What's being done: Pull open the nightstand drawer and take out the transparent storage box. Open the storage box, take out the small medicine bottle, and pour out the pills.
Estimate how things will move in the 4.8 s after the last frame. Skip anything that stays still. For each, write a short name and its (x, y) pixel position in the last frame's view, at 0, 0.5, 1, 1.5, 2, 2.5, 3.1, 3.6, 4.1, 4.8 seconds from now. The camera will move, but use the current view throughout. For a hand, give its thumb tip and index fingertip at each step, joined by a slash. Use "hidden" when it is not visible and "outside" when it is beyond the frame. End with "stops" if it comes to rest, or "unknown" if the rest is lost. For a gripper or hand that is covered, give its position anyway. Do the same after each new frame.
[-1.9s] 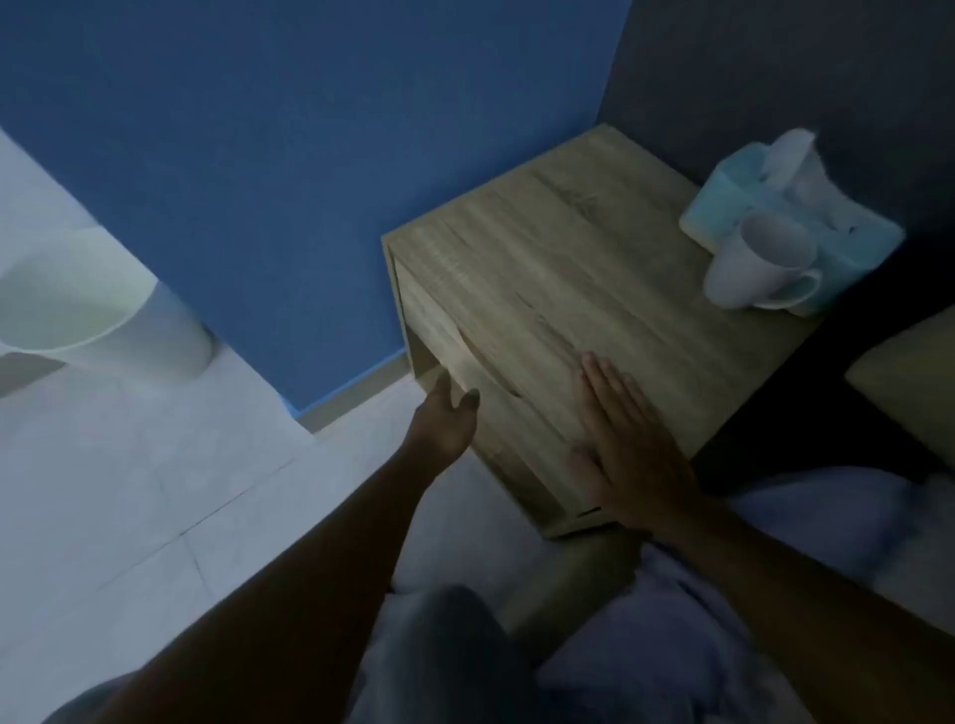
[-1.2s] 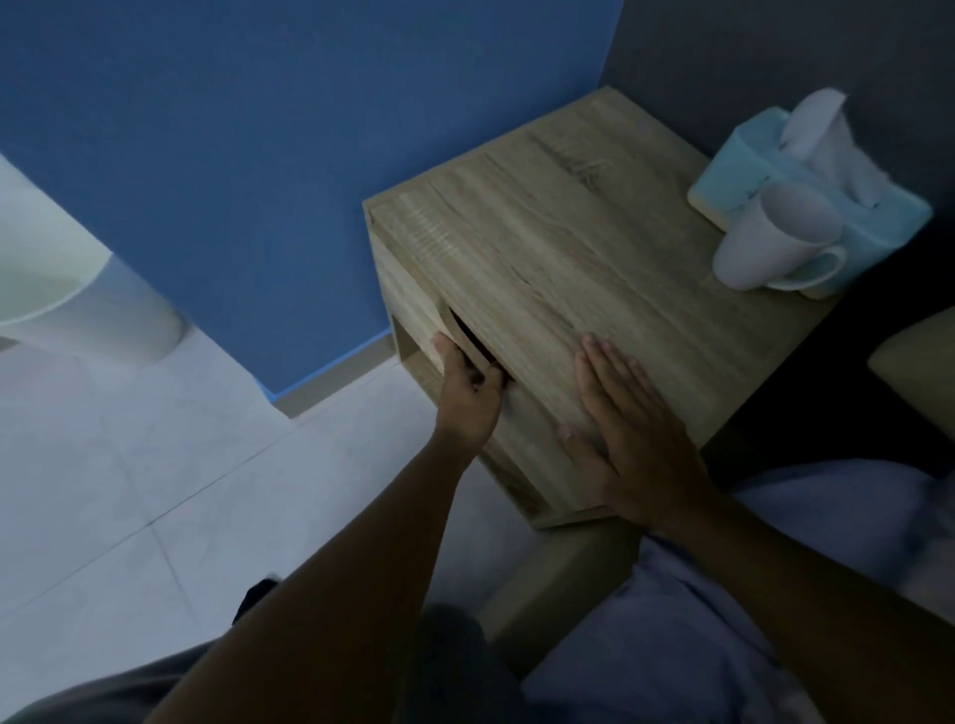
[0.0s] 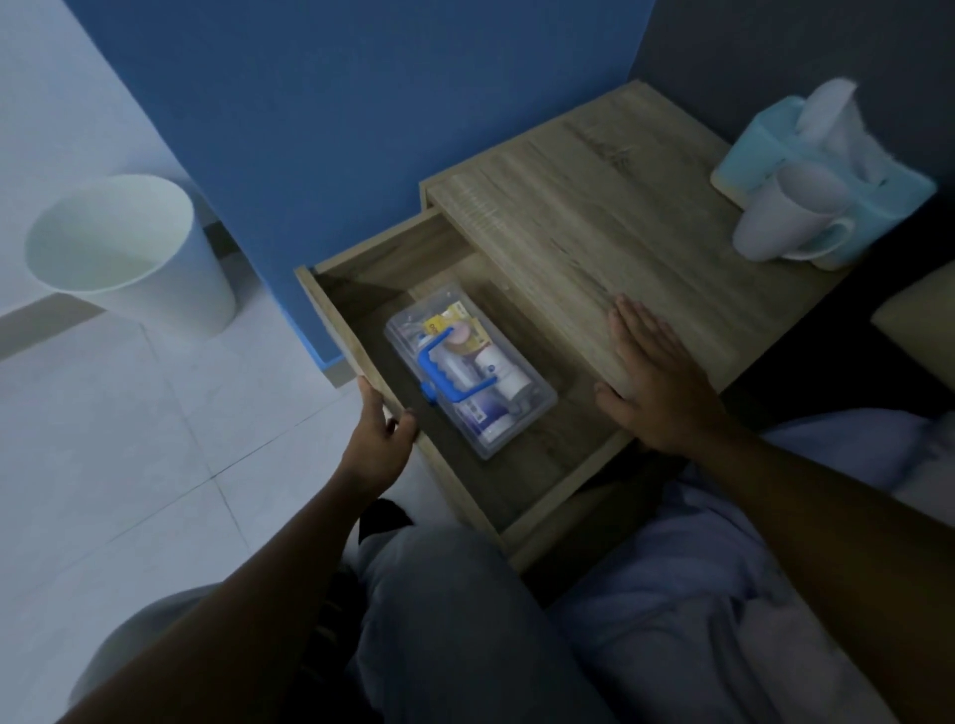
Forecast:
wooden nightstand drawer: (455, 385) (474, 374) stops
transparent storage box with blue handle: (470, 372) (470, 372) (470, 372) (467, 374) (479, 237) (533, 150) (533, 165) (518, 154) (518, 157) (533, 162)
left hand: (414, 407)/(375, 368) (382, 366)/(335, 307) (428, 341)/(413, 286) (423, 325)/(407, 308) (401, 136)/(379, 133) (471, 87)/(451, 74) (470, 101)/(445, 94) (490, 162)/(479, 187) (487, 204)/(481, 197) (478, 234)/(486, 148)
right hand: (598, 385)/(616, 311) (588, 372)/(616, 309) (519, 410)/(546, 389) (514, 394)/(535, 390) (563, 252)/(578, 282) (609, 146)/(617, 186) (602, 153)/(603, 192) (529, 188)/(587, 133) (519, 225)/(589, 135) (692, 50)/(698, 33)

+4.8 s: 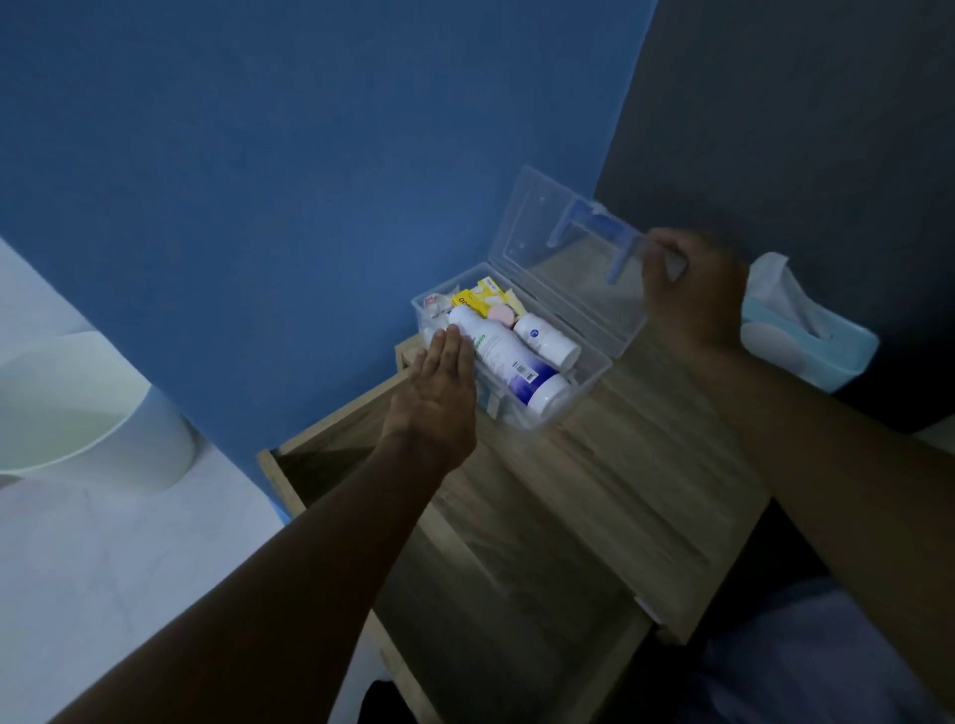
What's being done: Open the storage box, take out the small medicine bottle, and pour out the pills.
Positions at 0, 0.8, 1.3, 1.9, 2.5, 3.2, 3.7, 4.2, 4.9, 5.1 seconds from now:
small clear medicine bottle: hidden hidden (499, 315) (541, 312) (664, 340) (727, 380) (707, 396) (658, 434) (622, 469) (623, 470)
pink bottle cap: (501, 315) (501, 315) (495, 309) (539, 305) (691, 329) (761, 367) (782, 299) (737, 421) (683, 514) (681, 515)
left hand: (459, 409)/(464, 328) (459, 412)/(463, 325) (459, 414)/(462, 326) (479, 398)/(472, 329) (655, 345)/(686, 334) (710, 377)/(757, 374) (685, 400)/(735, 385) (696, 462)/(662, 415) (636, 476)/(624, 447) (645, 499)/(620, 434)
right hand: (650, 253)/(652, 236) (513, 306)/(496, 282) (495, 312)/(502, 314) (538, 316)/(527, 285) (690, 352)/(675, 310) (768, 402)/(707, 321) (814, 342)/(766, 272) (722, 439)/(760, 425) (680, 537)/(699, 492) (679, 542)/(700, 486)

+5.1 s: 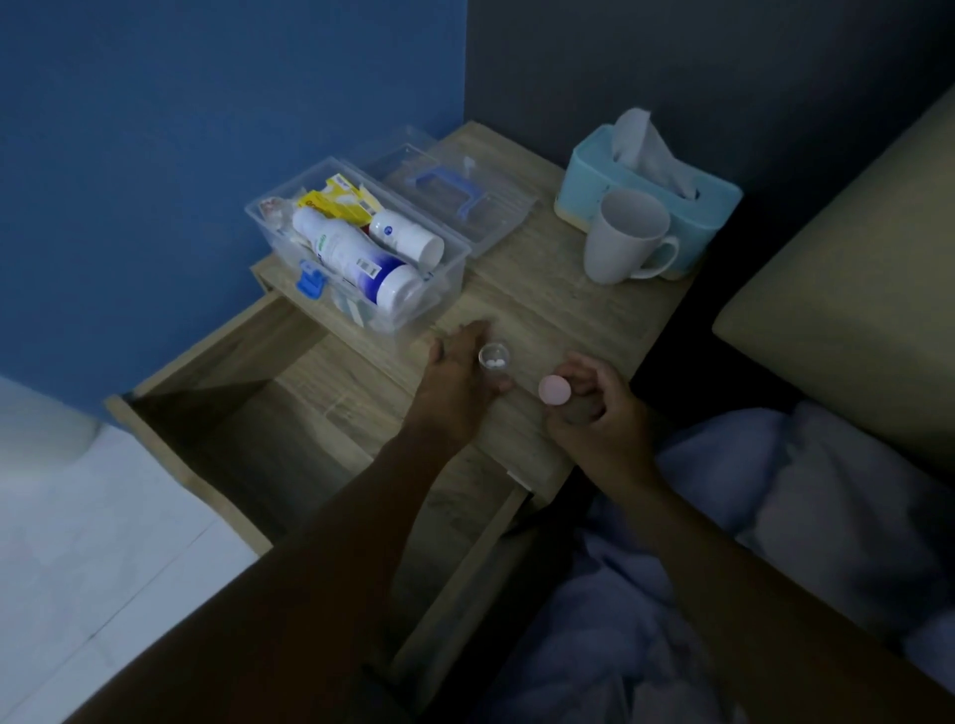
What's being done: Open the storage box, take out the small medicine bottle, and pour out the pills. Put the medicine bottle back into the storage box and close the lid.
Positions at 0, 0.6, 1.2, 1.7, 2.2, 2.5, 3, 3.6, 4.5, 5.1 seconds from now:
transparent storage box with blue handle: (360, 248) (360, 248) (360, 248) (360, 248) (360, 248) (360, 248) (363, 245) (362, 241) (352, 230) (348, 229)
white mug: (625, 236) (625, 236) (615, 235) (560, 279) (554, 296) stops
left hand: (511, 380)/(487, 322) (463, 422)/(451, 354) (467, 419)/(452, 351) (470, 414)/(455, 351) (468, 418)/(453, 355) (446, 421)/(440, 350) (331, 310)/(300, 217) (335, 326)/(311, 233) (327, 298)/(296, 271) (302, 261)/(288, 257)
right hand: (544, 414)/(561, 358) (630, 280)/(625, 253) (589, 250)/(643, 178) (540, 311)/(573, 215) (535, 329)/(575, 233) (512, 305)/(558, 223) (444, 228)/(464, 237) (488, 79)/(506, 148) (343, 287)/(329, 220) (345, 271)/(333, 227)

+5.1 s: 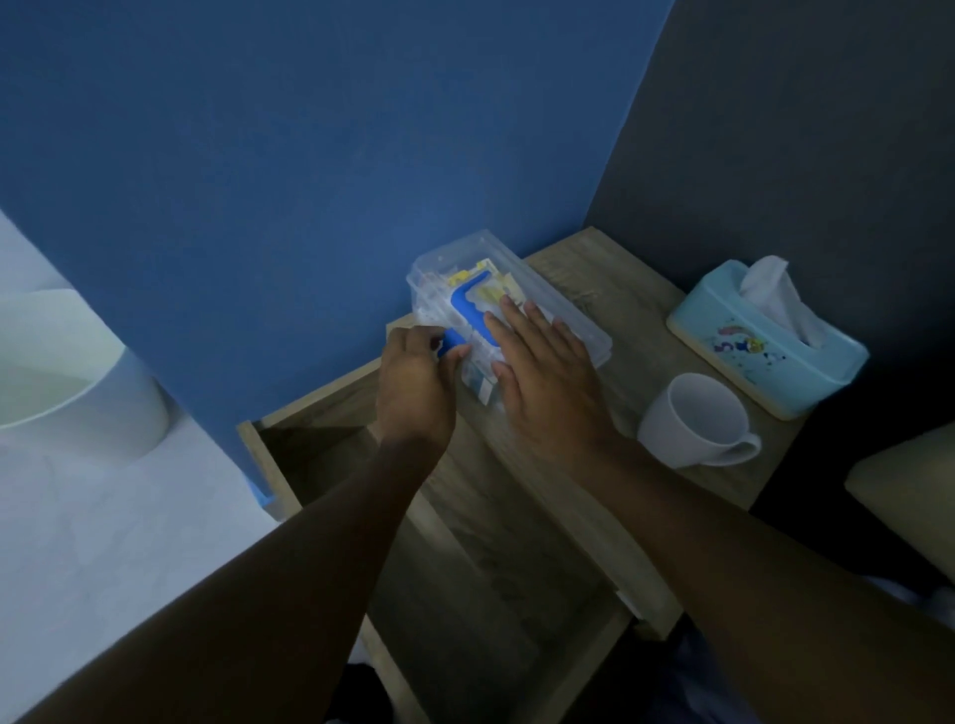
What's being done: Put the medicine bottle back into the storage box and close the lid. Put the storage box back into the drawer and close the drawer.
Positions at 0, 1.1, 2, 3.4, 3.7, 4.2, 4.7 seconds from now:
wooden nightstand drawer: (455, 540) (455, 540) (455, 540) (455, 540) (455, 540) (441, 543) (478, 508)
transparent storage box with blue handle: (503, 316) (500, 322) (442, 461) (436, 555) (446, 551) stops
left hand: (463, 341)/(444, 331) (433, 263)/(388, 255) (365, 372)/(333, 382) (377, 526)/(357, 437) (378, 588)/(280, 497) (398, 556)/(359, 499) (474, 497)/(426, 447)
right hand: (505, 359)/(498, 315) (542, 327)/(609, 299) (504, 487)/(559, 440) (520, 586)/(516, 537) (593, 583)/(577, 514) (601, 578)/(572, 509) (596, 566)/(572, 510)

